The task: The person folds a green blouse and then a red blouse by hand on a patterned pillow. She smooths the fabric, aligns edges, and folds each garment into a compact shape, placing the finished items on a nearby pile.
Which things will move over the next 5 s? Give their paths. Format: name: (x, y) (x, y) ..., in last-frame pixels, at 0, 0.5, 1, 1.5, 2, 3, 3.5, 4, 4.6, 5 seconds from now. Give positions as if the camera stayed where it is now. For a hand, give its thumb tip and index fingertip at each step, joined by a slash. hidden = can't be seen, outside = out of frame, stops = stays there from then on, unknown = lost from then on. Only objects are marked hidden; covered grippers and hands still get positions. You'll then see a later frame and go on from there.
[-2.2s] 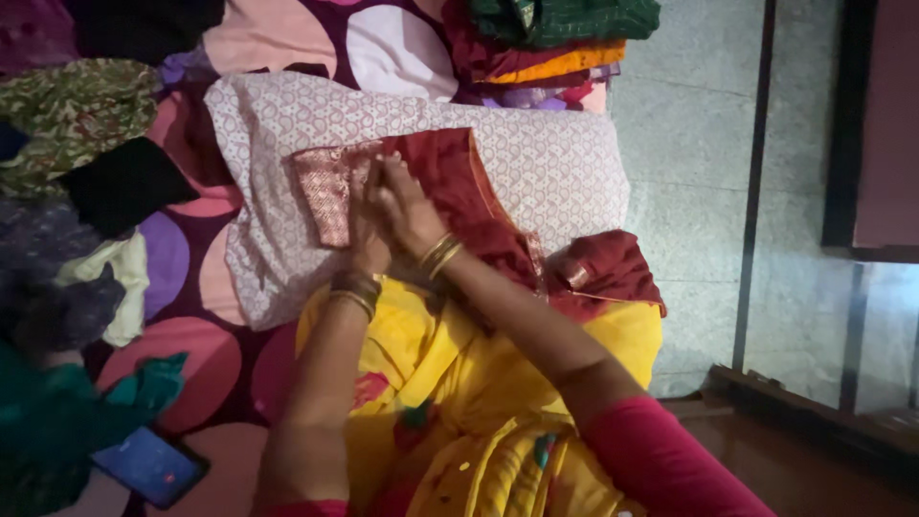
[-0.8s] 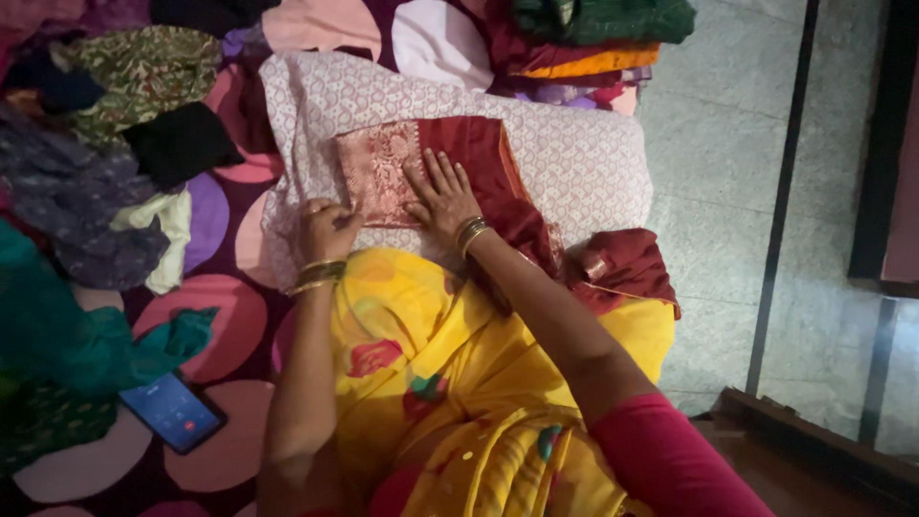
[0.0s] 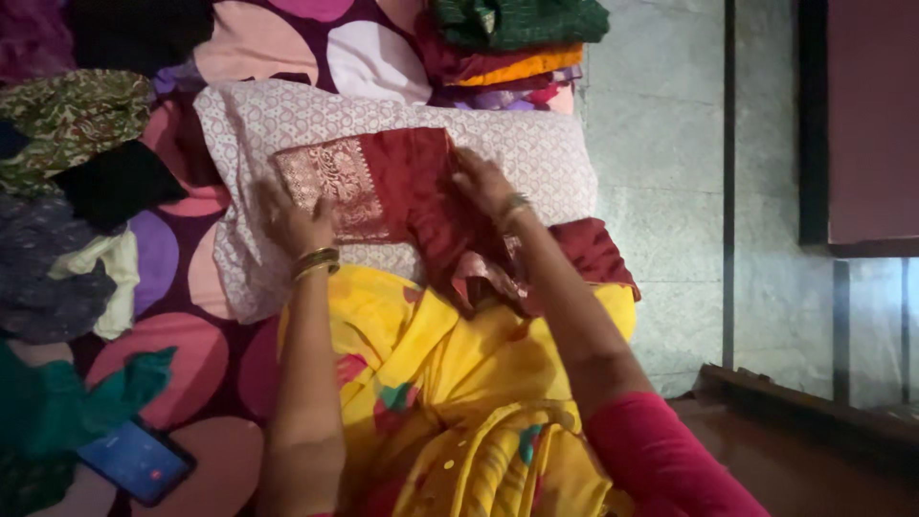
red blouse with gold border: (459, 233) (442, 238) (348, 175) (383, 188) (424, 250) (445, 227) (459, 229) (501, 242) (552, 225) (543, 157)
left hand: (326, 198)/(257, 173) (306, 192)/(282, 182) (142, 102)/(41, 79) (379, 232)/(352, 192) (237, 283)/(241, 264) (166, 257)/(169, 237) (253, 234)/(252, 214) (366, 315)/(365, 292) (431, 203)/(385, 173) (246, 170)/(223, 143)
right hand: (455, 178)/(457, 147) (577, 302)/(573, 253) (551, 164)/(566, 130) (506, 251)/(514, 212) (673, 203)/(675, 200) (670, 199)/(658, 184) (637, 164)/(628, 156) (848, 130)/(840, 129) (899, 175)/(888, 174) (868, 163)/(858, 159)

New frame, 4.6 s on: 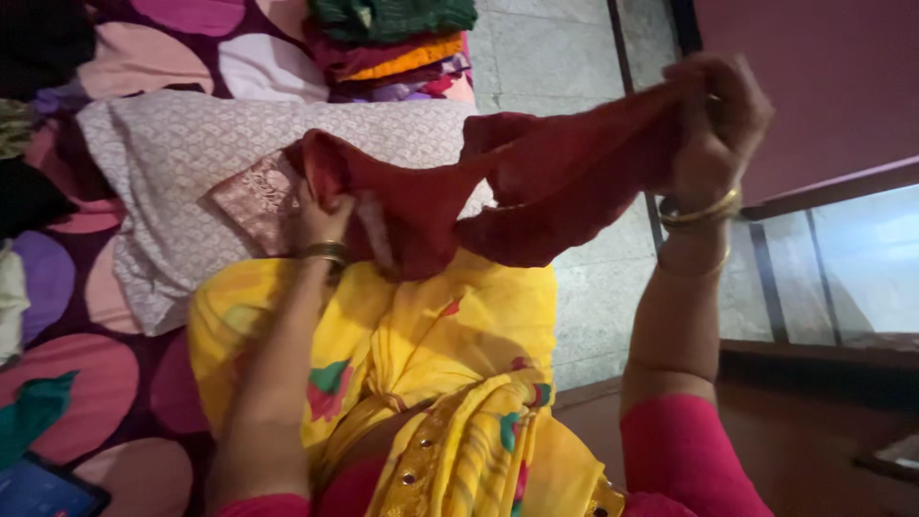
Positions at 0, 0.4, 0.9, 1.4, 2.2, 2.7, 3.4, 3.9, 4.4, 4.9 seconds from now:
red blouse with gold border: (452, 187) (408, 106) (388, 255) (359, 226) (363, 266) (369, 290) (367, 291) (341, 254) (336, 259) (348, 258)
left hand: (352, 195)/(304, 173) (133, 157)/(107, 134) (114, 198)/(82, 182) (312, 237)/(276, 202) unknown
right hand: (691, 75)/(679, 74) (672, 72)/(663, 70) (642, 26)/(626, 3) (455, 236)/(460, 223) (647, 214)/(647, 207) (599, 235)/(594, 228) (420, 282)/(416, 269) (371, 364)/(369, 351) (444, 202)/(473, 173) (491, 207)/(492, 204)

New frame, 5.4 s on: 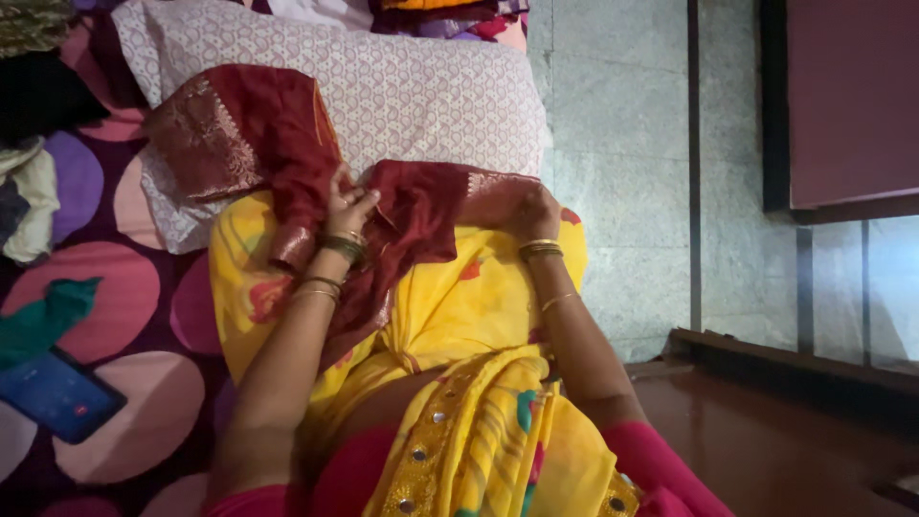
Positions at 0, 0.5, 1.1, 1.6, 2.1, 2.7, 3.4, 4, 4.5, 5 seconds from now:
red blouse with gold border: (373, 198) (364, 205) (366, 197) (355, 179) (348, 179) (357, 174) (366, 185) stops
left hand: (378, 195)/(347, 166) (353, 187)/(354, 159) (348, 184)/(345, 165) (345, 195)/(350, 194) (379, 194)/(381, 193) (400, 194)/(396, 196) (415, 214)/(411, 212) (413, 231)/(410, 218) (411, 230)/(412, 208) (410, 231)/(413, 209)
right hand: (520, 196)/(521, 189) (529, 183)/(525, 184) (535, 182)/(532, 174) (538, 185)/(542, 180) (380, 224)/(393, 184) (407, 209)/(408, 198) (425, 211)/(429, 212) (423, 212)/(423, 221) (419, 215)/(420, 217) (416, 216)/(419, 220)

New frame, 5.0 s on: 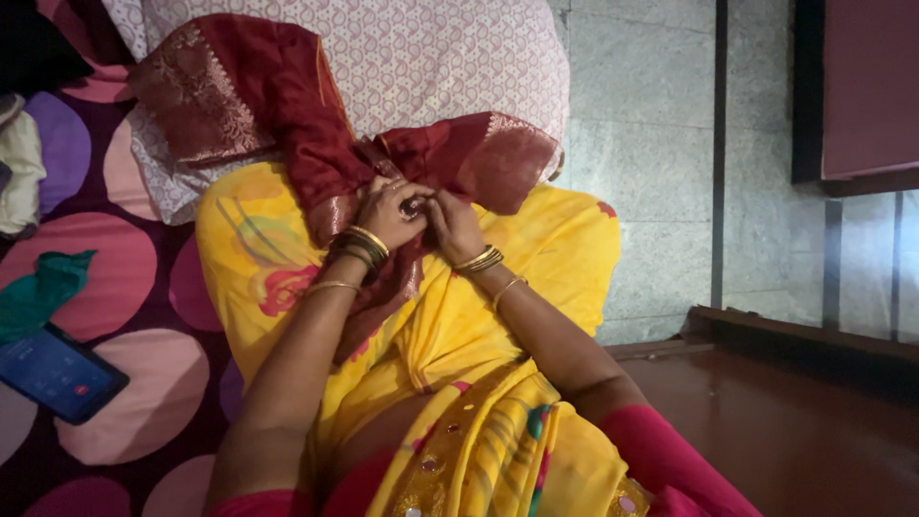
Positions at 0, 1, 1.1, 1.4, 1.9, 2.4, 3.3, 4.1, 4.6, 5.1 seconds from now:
left hand: (425, 216)/(427, 193) (415, 200)/(422, 187) (415, 200)/(421, 187) (411, 194)/(419, 184) (414, 194)/(408, 179) (413, 190)/(409, 183) (397, 175)/(406, 167) (413, 196)/(407, 167) (415, 196)/(411, 169) (408, 191)/(415, 173)
right hand: (431, 200)/(435, 205) (424, 213)/(427, 209) (421, 216)/(426, 211) (414, 210)/(425, 205) (414, 177)/(438, 176) (421, 182)/(435, 182) (431, 185)/(437, 186) (434, 192)/(435, 188) (425, 201)/(434, 196) (431, 193)/(442, 203)

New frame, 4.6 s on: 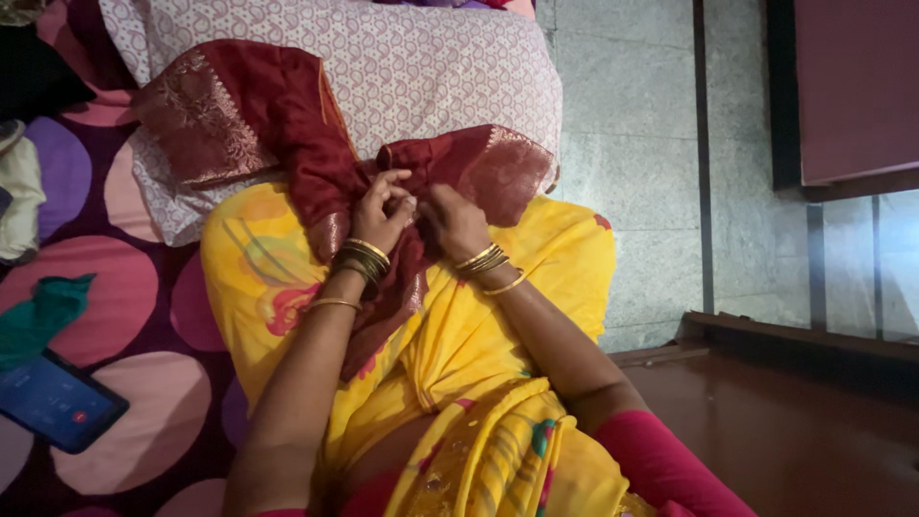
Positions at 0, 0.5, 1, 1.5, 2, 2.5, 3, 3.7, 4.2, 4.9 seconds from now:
red blouse with gold border: (370, 175) (374, 178) (377, 176) (374, 178) (373, 177) (376, 176) (379, 181) (378, 190) (384, 199) (360, 178)
left hand: (412, 202)/(408, 176) (406, 198)/(412, 180) (408, 201)/(405, 176) (408, 203)/(409, 181) (412, 203)/(412, 182) (406, 201)/(404, 178) (423, 220)/(416, 185) (421, 222)/(417, 195) (351, 217)/(349, 196) (217, 173)/(208, 178)
right hand: (423, 207)/(432, 202) (429, 199)/(439, 209) (428, 211)/(422, 194) (424, 207)/(432, 204) (424, 204)/(430, 199) (428, 213)/(421, 204) (426, 202)/(429, 195) (442, 178)/(460, 133) (509, 113)/(520, 89) (470, 187)/(465, 185)

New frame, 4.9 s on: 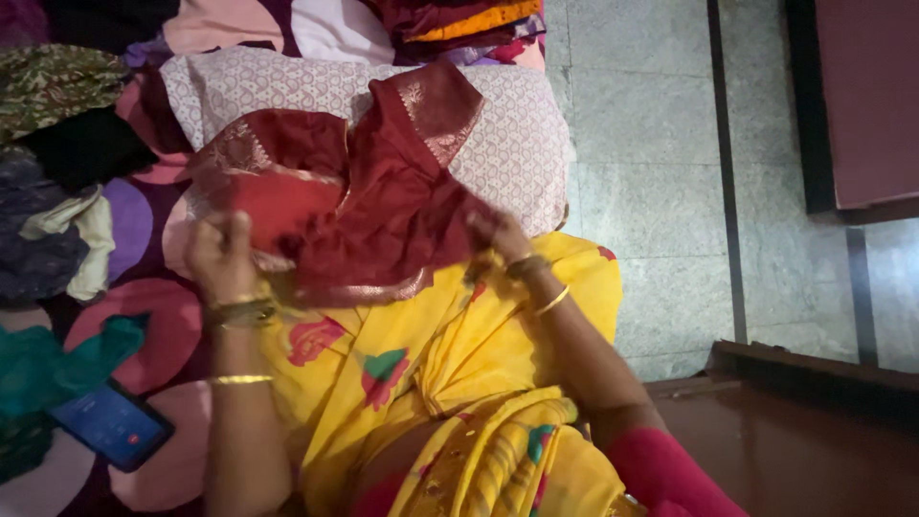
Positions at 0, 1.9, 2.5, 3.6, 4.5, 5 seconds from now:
red blouse with gold border: (366, 208) (395, 153) (376, 201) (396, 216) (395, 226) (416, 145)
left hand: (237, 209)/(230, 214) (84, 206)/(74, 187) (56, 262)/(57, 246) (419, 251)/(426, 235) (303, 98)/(303, 99) (225, 96)/(200, 69)
right hand: (471, 212)/(467, 211) (723, 90)/(725, 61) (650, 205)/(634, 184) (526, 139)/(529, 127) (534, 116)/(537, 111) (670, 145)/(671, 146)

